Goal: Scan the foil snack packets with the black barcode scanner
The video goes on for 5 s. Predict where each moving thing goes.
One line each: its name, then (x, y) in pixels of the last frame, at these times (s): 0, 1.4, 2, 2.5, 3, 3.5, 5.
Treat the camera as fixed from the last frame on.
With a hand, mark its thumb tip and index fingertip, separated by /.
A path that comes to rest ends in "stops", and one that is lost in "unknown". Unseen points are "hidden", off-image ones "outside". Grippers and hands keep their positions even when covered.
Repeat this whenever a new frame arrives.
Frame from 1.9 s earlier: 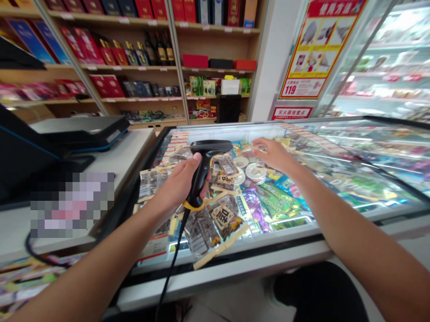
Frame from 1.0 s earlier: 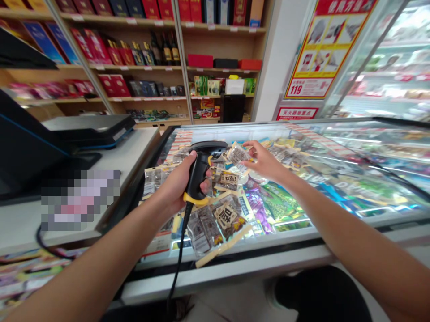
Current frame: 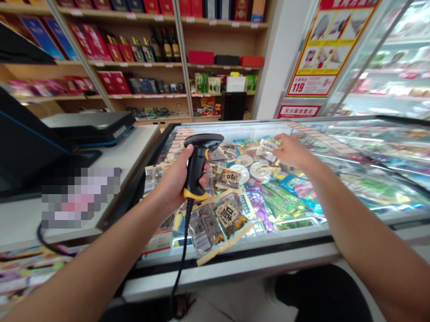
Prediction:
black barcode scanner: (198, 159) (204, 164) (205, 163) (204, 162) (205, 163) (218, 175) (209, 167)
foil snack packet: (229, 177) (241, 156) (279, 140) (286, 149) hidden hidden hidden
foil snack packet: hidden (228, 193) (228, 193) (228, 193) (231, 185) (258, 151) hidden
left hand: (193, 147)/(205, 159) (205, 146)/(212, 166) (205, 146)/(212, 164) (205, 146)/(212, 163) (206, 147)/(214, 164) (224, 161)/(220, 187) (213, 152)/(217, 177)
right hand: (268, 153)/(270, 141) (239, 154)/(253, 163) (281, 136)/(282, 132) (242, 164)/(242, 161) (236, 179)/(242, 175) (255, 143)/(261, 142) (223, 190)/(228, 180)

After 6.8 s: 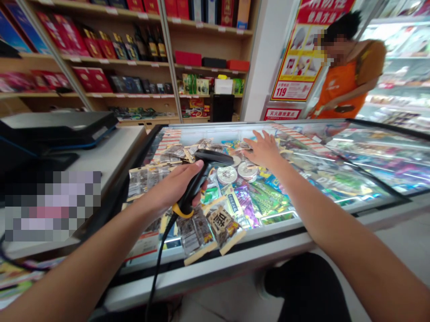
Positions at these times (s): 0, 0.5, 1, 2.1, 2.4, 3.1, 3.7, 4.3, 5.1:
black barcode scanner: (201, 174) (200, 174) (197, 169) (201, 170) (203, 173) (196, 165) (194, 165) (199, 170) (197, 167)
foil snack packet: (222, 224) (222, 224) (222, 224) (248, 159) (247, 162) hidden hidden hidden hidden
foil snack packet: hidden hidden hidden hidden hidden hidden hidden (245, 164) (263, 158)
left hand: (209, 161)/(204, 185) (205, 160)/(204, 185) (198, 154)/(203, 184) (203, 157)/(207, 183) (206, 159)/(209, 185) (197, 151)/(203, 177) (193, 150)/(200, 171) (201, 156)/(205, 183) (200, 154)/(203, 179)
right hand: (243, 150)/(245, 140) (259, 158)/(261, 147) (218, 218)/(211, 204) (240, 147)/(245, 149) (238, 150)/(243, 151) (255, 149)/(246, 140) (238, 150)/(234, 149) (242, 151)/(250, 151) (256, 141)/(261, 149)

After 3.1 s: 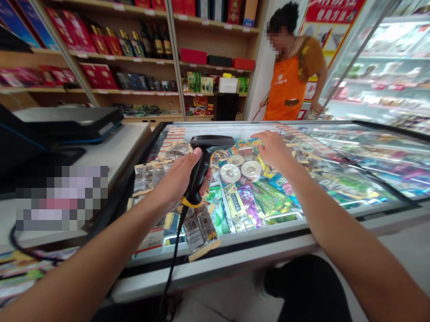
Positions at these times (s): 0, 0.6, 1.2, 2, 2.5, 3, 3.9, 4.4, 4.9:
foil snack packet: hidden hidden (251, 162) (268, 157) hidden hidden hidden hidden hidden
foil snack packet: hidden hidden hidden hidden hidden (225, 161) (230, 159) (253, 157) hidden
left hand: (205, 147)/(209, 174) (200, 147)/(206, 167) (208, 152)/(211, 180) (207, 151)/(209, 176) (199, 143)/(204, 165) (199, 144)/(206, 162) (207, 150)/(206, 173) (202, 147)/(203, 170) (198, 145)/(199, 167)
right hand: (260, 148)/(251, 139) (243, 148)/(239, 147) (248, 149)/(256, 150) (261, 140)/(267, 148) (227, 165)/(217, 154) (222, 161)/(227, 156) (230, 167)/(222, 144) (253, 143)/(246, 143) (232, 140)/(237, 145)

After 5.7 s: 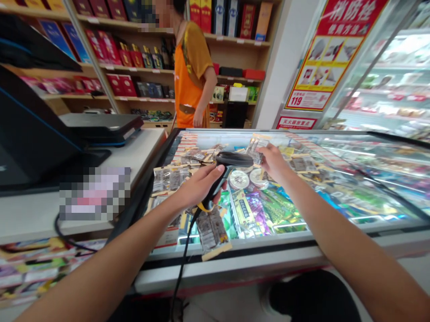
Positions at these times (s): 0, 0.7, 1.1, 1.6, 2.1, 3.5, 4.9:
black barcode scanner: (222, 174) (220, 167) (217, 164) (220, 167) (221, 170) (216, 166) (218, 170)
foil snack packet: (256, 150) (268, 146) hidden hidden hidden hidden hidden
foil snack packet: hidden hidden hidden (238, 165) (252, 151) hidden hidden
foil snack packet: hidden hidden hidden hidden hidden (225, 167) (262, 140)
left hand: (228, 165)/(224, 184) (223, 158)/(222, 179) (222, 155)/(220, 175) (223, 156)/(222, 177) (227, 160)/(223, 177) (221, 155)/(219, 175) (223, 160)/(220, 179)
right hand: (254, 149)/(256, 145) (267, 148)/(270, 142) (262, 149)/(263, 143) (241, 163)/(246, 163) (251, 151)/(253, 148) (228, 162)/(230, 157) (266, 140)/(268, 131)

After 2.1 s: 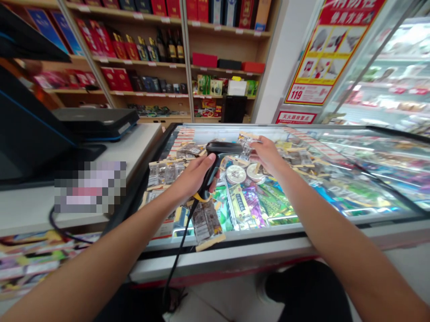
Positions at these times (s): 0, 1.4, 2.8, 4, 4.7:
black barcode scanner: (214, 164) (210, 160) (212, 164) (208, 160) (206, 160)
foil snack packet: hidden (222, 163) (258, 135) hidden hidden
left hand: (220, 153)/(217, 171) (214, 149)/(213, 169) (217, 154)/(214, 173) (212, 149)/(212, 171) (212, 148)/(209, 168)
right hand: (247, 146)/(249, 142) (224, 156)/(227, 152) (262, 134)/(264, 125) (213, 166)/(221, 160) (238, 163)/(240, 147)

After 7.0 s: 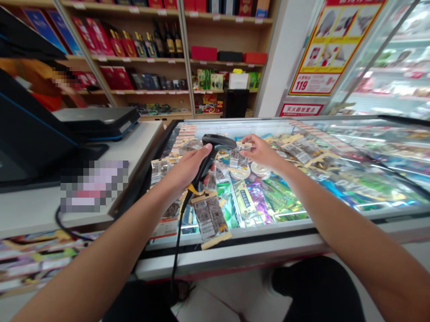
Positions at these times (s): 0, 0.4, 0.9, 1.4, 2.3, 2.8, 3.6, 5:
foil snack packet: (237, 159) (244, 152) hidden hidden hidden hidden hidden hidden
foil snack packet: hidden hidden hidden (225, 162) (250, 145) (271, 150) hidden hidden
left hand: (216, 143)/(213, 162) (213, 142)/(212, 162) (210, 139)/(212, 157) (210, 140)/(211, 157) (219, 148)/(217, 171) (214, 142)/(213, 162) (209, 138)/(212, 156) (207, 136)/(211, 154)
right hand: (241, 152)/(242, 144) (247, 149)/(245, 141) (232, 154)/(231, 151) (224, 160)/(229, 155) (248, 140)/(252, 137) (272, 139)/(276, 131) (227, 158)/(231, 154) (219, 168)/(222, 170)

